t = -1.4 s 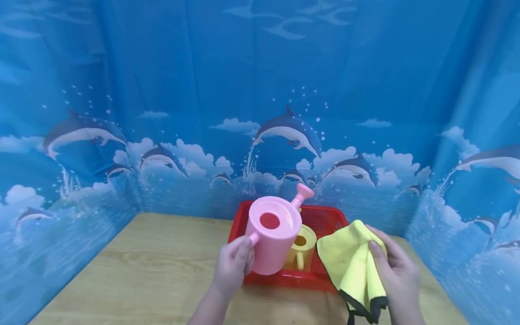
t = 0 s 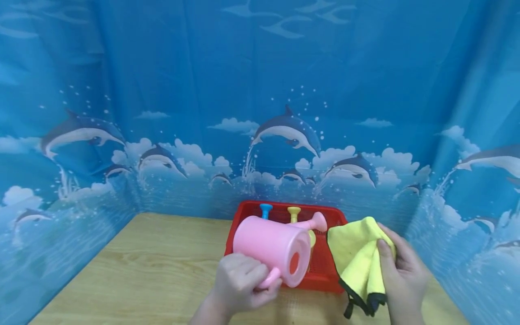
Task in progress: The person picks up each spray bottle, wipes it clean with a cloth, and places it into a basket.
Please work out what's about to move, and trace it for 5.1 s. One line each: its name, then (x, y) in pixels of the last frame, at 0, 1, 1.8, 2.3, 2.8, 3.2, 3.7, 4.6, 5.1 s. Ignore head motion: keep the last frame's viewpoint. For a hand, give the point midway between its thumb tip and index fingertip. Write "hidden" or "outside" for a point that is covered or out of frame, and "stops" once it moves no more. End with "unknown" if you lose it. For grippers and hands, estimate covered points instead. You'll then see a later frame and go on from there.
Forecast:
pink watering can: (273, 249) (268, 251) (252, 248) (281, 299) (277, 295) (254, 251) (253, 254) (271, 283) (268, 282)
yellow cloth with black trim: (358, 262) (302, 260) (290, 249) (280, 261) (273, 256) (289, 261) (299, 278) (288, 265) (317, 283)
left hand: (269, 283) (280, 289) (274, 287) (279, 296) (273, 291) (267, 287) (266, 290) (264, 299) (262, 302)
right hand: (380, 234) (290, 248) (272, 276) (249, 262) (249, 261) (271, 276) (273, 270) (252, 255) (281, 267)

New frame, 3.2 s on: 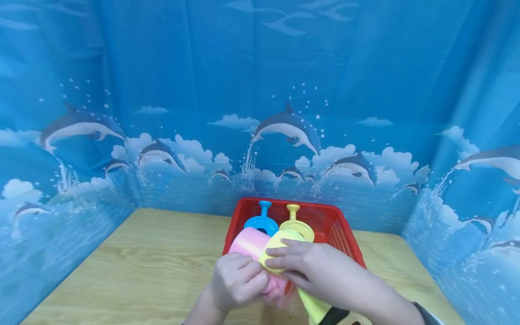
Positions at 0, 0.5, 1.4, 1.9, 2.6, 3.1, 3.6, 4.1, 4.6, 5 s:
pink watering can: (253, 247) (252, 250) (270, 279) (267, 278) (270, 277) (265, 273) (262, 270) (271, 273) stops
yellow cloth with black trim: (288, 257) (297, 275) (286, 262) (315, 279) (288, 257) (296, 260) (325, 283) (324, 278) (295, 253) (312, 266)
left hand: (266, 283) (265, 286) (263, 294) (261, 297) (261, 303) (253, 292) (248, 292) (262, 301) (268, 303) (254, 300)
right hand: (270, 272) (272, 267) (251, 251) (280, 264) (257, 241) (266, 244) (291, 256) (289, 249) (266, 236) (277, 244)

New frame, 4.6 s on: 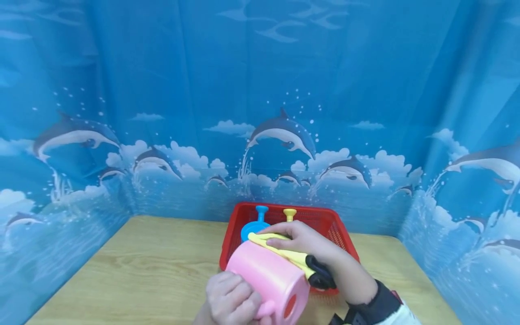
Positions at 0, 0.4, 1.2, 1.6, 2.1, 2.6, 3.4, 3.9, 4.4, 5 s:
pink watering can: (267, 279) (264, 279) (261, 278) (267, 284) (257, 279) (255, 281) (256, 278) (260, 264) (279, 253) (320, 241)
yellow cloth with black trim: (291, 257) (309, 270) (329, 293) (316, 286) (314, 295) (328, 310) (357, 292) (367, 285) (389, 278) (423, 273)
left hand: (264, 309) (250, 306) (240, 299) (251, 306) (235, 296) (225, 290) (223, 273) (231, 240) (248, 230) (291, 224)
right hand: (262, 241) (273, 249) (295, 266) (278, 257) (271, 264) (287, 288) (333, 264) (362, 249) (395, 245) (445, 242)

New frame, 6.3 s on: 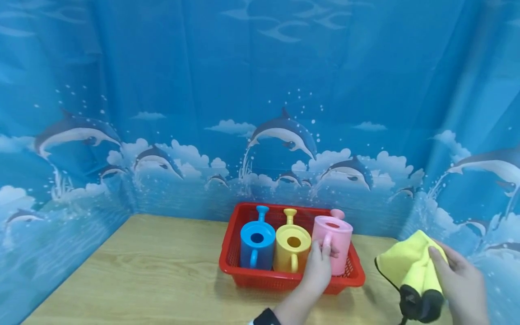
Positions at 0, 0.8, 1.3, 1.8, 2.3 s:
pink watering can: (332, 243) (326, 247) stops
yellow cloth with black trim: (413, 273) (410, 273) (405, 272) (403, 267) (396, 267)
left hand: (330, 242) (329, 267) (330, 269) (306, 257) (224, 223)
right hand: (433, 243) (429, 242) (423, 241) (417, 236) (394, 239)

